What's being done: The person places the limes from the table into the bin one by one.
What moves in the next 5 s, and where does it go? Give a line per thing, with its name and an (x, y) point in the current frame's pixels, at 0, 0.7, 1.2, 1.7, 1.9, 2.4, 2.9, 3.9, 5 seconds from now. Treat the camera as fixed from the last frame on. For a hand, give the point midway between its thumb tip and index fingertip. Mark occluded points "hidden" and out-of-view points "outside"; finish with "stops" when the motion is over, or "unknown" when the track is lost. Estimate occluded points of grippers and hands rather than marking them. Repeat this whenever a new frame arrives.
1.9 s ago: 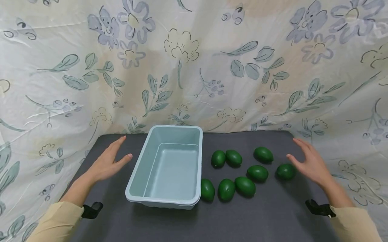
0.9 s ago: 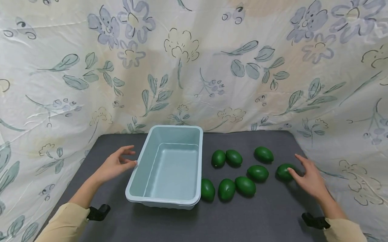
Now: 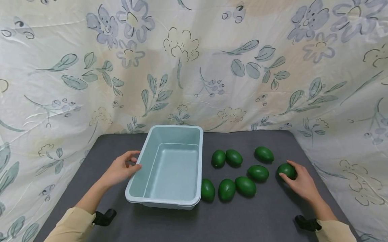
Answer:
green lime: (287, 172) (287, 172) (286, 166) (278, 159) (273, 158) (261, 155) (251, 150) (221, 140) (187, 137)
right hand: (286, 168) (286, 167) (285, 162) (276, 156) (271, 155) (259, 153) (249, 147) (219, 137) (186, 134)

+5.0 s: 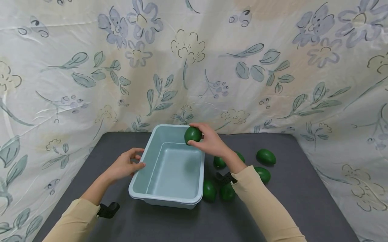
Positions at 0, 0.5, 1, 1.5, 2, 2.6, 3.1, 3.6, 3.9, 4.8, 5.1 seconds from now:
green lime: (193, 136) (181, 139) (189, 172) stops
right hand: (190, 134) (178, 137) (178, 135) (187, 134) (204, 137) (232, 141) (248, 150) (254, 161) (257, 166) (258, 173) (258, 170)

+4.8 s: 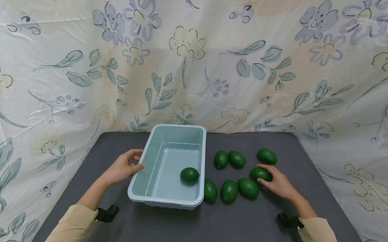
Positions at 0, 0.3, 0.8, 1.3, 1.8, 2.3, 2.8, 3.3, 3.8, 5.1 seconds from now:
green lime: (261, 175) (261, 172) (257, 164) (249, 157) (241, 149) (233, 143) (219, 139) (208, 135) (198, 134) (158, 192)
right hand: (259, 173) (259, 170) (255, 162) (245, 154) (238, 147) (229, 140) (216, 136) (205, 133) (194, 131) (182, 130)

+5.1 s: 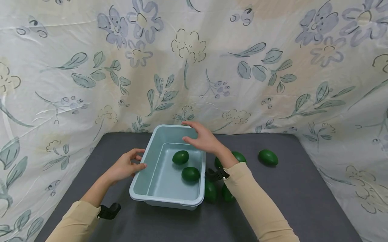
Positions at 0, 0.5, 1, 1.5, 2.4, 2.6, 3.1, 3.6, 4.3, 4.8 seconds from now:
green lime: (248, 189) (248, 189) (248, 189) (248, 189) (248, 189) (248, 189) (248, 187) (247, 187) (246, 178) (240, 164)
right hand: (183, 131) (189, 130) (207, 137) (224, 149) (241, 172) (243, 177) (244, 184) (244, 185) (243, 175) (236, 163)

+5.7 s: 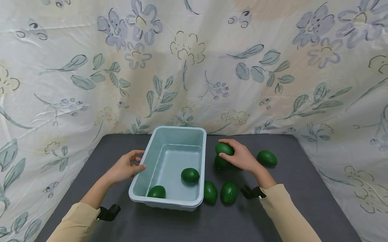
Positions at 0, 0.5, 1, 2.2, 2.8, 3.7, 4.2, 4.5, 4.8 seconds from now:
green lime: (224, 149) (216, 141) (203, 134) (184, 137) (168, 155) stops
right hand: (221, 148) (211, 139) (198, 134) (180, 135) (182, 134) (199, 141) (210, 151) (216, 161) (217, 170)

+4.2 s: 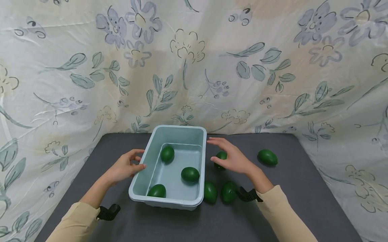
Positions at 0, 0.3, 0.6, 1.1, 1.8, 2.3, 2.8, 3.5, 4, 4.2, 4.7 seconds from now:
green lime: (229, 192) (229, 192) (229, 192) (229, 192) (229, 193) (229, 193) (230, 187) (229, 174) (228, 163) (228, 160) (224, 152)
right hand: (210, 151) (216, 160) (217, 170) (222, 183) (226, 192) (226, 192) (227, 185) (226, 172) (226, 162) (225, 158) (222, 149)

